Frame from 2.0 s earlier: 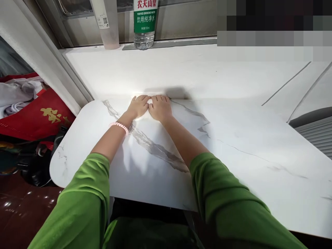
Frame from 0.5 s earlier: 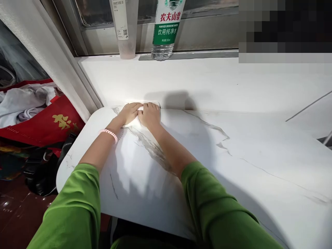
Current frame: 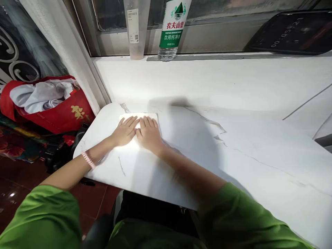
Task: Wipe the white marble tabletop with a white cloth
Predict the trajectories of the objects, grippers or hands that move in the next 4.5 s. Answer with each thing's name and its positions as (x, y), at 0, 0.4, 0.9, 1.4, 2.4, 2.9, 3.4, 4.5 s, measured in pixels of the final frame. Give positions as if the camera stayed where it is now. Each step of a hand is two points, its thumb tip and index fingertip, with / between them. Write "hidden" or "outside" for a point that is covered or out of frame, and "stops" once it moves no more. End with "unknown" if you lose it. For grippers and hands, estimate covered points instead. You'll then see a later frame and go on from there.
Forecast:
white folded cloth: (137, 129) (100, 157) (119, 118) (129, 113) (157, 119) (162, 111) (186, 165) (194, 115)
left hand: (134, 129)/(140, 120) (98, 155)/(104, 141) (118, 117)/(123, 110) (126, 113)/(130, 106) (156, 119)/(158, 112) (160, 110)/(162, 103) (189, 162)/(187, 146) (193, 112)/(194, 105)
right hand: (139, 128)/(140, 118) (100, 154)/(103, 139) (120, 117)/(122, 109) (130, 112)/(130, 106) (160, 119)/(158, 112) (165, 110)/(162, 103) (192, 163)/(187, 146) (197, 112)/(192, 105)

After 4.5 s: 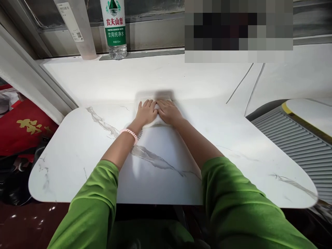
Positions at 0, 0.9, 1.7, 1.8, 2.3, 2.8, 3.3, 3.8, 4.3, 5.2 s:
white folded cloth: (157, 112) (191, 158) (176, 112) (178, 116) (247, 168) (230, 134) (211, 108) (212, 122) (215, 167) (190, 111)
left hand: (154, 109)/(156, 103) (197, 158)/(192, 140) (176, 109)/(175, 101) (179, 113)/(177, 104) (255, 165)/(241, 144) (236, 132)/(229, 119) (215, 105)/(214, 98) (217, 119)/(213, 111) (223, 168)/(216, 148) (192, 107)/(190, 100)
right hand: (159, 109)/(155, 103) (198, 157)/(190, 138) (180, 109)/(174, 101) (182, 113)/(177, 105) (252, 162)/(238, 145) (238, 130)/(226, 118) (217, 105)/(211, 97) (218, 120)/(212, 110) (224, 168)/(216, 145) (194, 108)/(189, 100)

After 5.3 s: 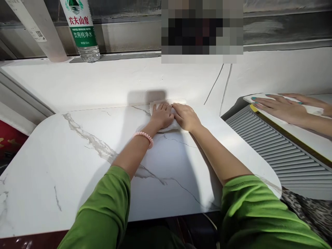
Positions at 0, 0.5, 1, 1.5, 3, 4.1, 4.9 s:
white folded cloth: (170, 116) (165, 177) (157, 154) (145, 115) (121, 121) (106, 193) (101, 118)
left hand: (171, 113)/(170, 105) (170, 174)/(169, 153) (158, 155)/(158, 139) (143, 112)/(144, 105) (118, 120)/(122, 112) (102, 191)/(109, 168) (97, 117)/(102, 110)
right hand: (174, 113)/(170, 105) (172, 174)/(165, 152) (162, 153)/(157, 138) (147, 112)/(144, 106) (123, 120)/(121, 113) (107, 192)/(107, 167) (103, 116)/(102, 109)

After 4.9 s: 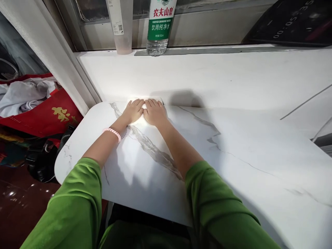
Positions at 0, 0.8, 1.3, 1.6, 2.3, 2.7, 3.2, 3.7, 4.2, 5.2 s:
white folded cloth: (144, 111) (117, 166) (116, 117) (120, 111) (97, 149) (86, 153) (111, 111) (118, 118) (134, 177) (149, 115)
left hand: (142, 109)/(146, 103) (115, 163)/(121, 147) (114, 118)/(119, 111) (118, 110)/(122, 104) (95, 149)/(103, 137) (84, 151)/(91, 138) (110, 110)/(115, 104) (116, 116)/(120, 109) (131, 173)/(135, 155) (148, 113)/(150, 106)
right hand: (147, 109)/(146, 102) (117, 164)/(120, 146) (118, 118)/(118, 111) (121, 110)/(121, 104) (97, 151)/(102, 135) (85, 152)/(90, 137) (113, 110)/(114, 105) (120, 116)/(120, 109) (135, 175)/(134, 155) (153, 114)/(149, 107)

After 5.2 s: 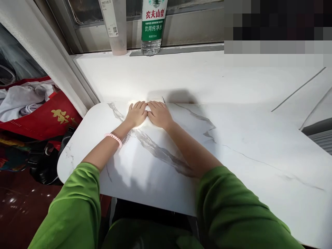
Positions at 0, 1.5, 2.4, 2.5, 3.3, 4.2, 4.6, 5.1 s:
white folded cloth: (146, 113) (176, 111) (222, 172) (217, 152) (209, 128) (234, 129) (222, 112) (243, 148)
left hand: (145, 111)/(147, 104) (176, 108)/(178, 102) (226, 173)/(227, 153) (218, 153)/(220, 137) (212, 127)/(210, 115) (238, 127)/(235, 116) (225, 107)/(224, 99) (253, 149)/(248, 132)
right hand: (150, 111)/(146, 105) (181, 108)/(176, 100) (231, 170)/(222, 148) (225, 151)/(215, 135) (216, 125)/(207, 115) (243, 126)/(232, 115) (229, 107)/(220, 99) (254, 149)/(246, 130)

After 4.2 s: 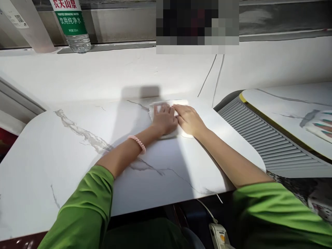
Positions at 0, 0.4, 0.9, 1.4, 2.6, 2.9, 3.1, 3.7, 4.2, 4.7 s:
white folded cloth: (173, 119) (164, 106) (179, 134) (223, 155) (183, 108) (185, 132) (186, 158) (171, 124) (166, 106) (160, 126)
left hand: (174, 117)/(172, 108) (164, 102)/(163, 96) (184, 134)/(180, 120) (232, 154)/(219, 133) (188, 106)/(185, 97) (191, 132)/(187, 117) (192, 158)/(186, 137) (175, 124)/(172, 111) (168, 103)/(165, 95) (162, 127)/(159, 113)
right hand: (177, 116)/(170, 108) (167, 102)/(161, 96) (185, 133)/(178, 119) (228, 149)/(216, 131) (189, 105)/(186, 96) (192, 130)/(189, 116) (193, 155)/(190, 135) (177, 121)/(177, 111) (170, 101)/(168, 94) (166, 124)/(163, 112)

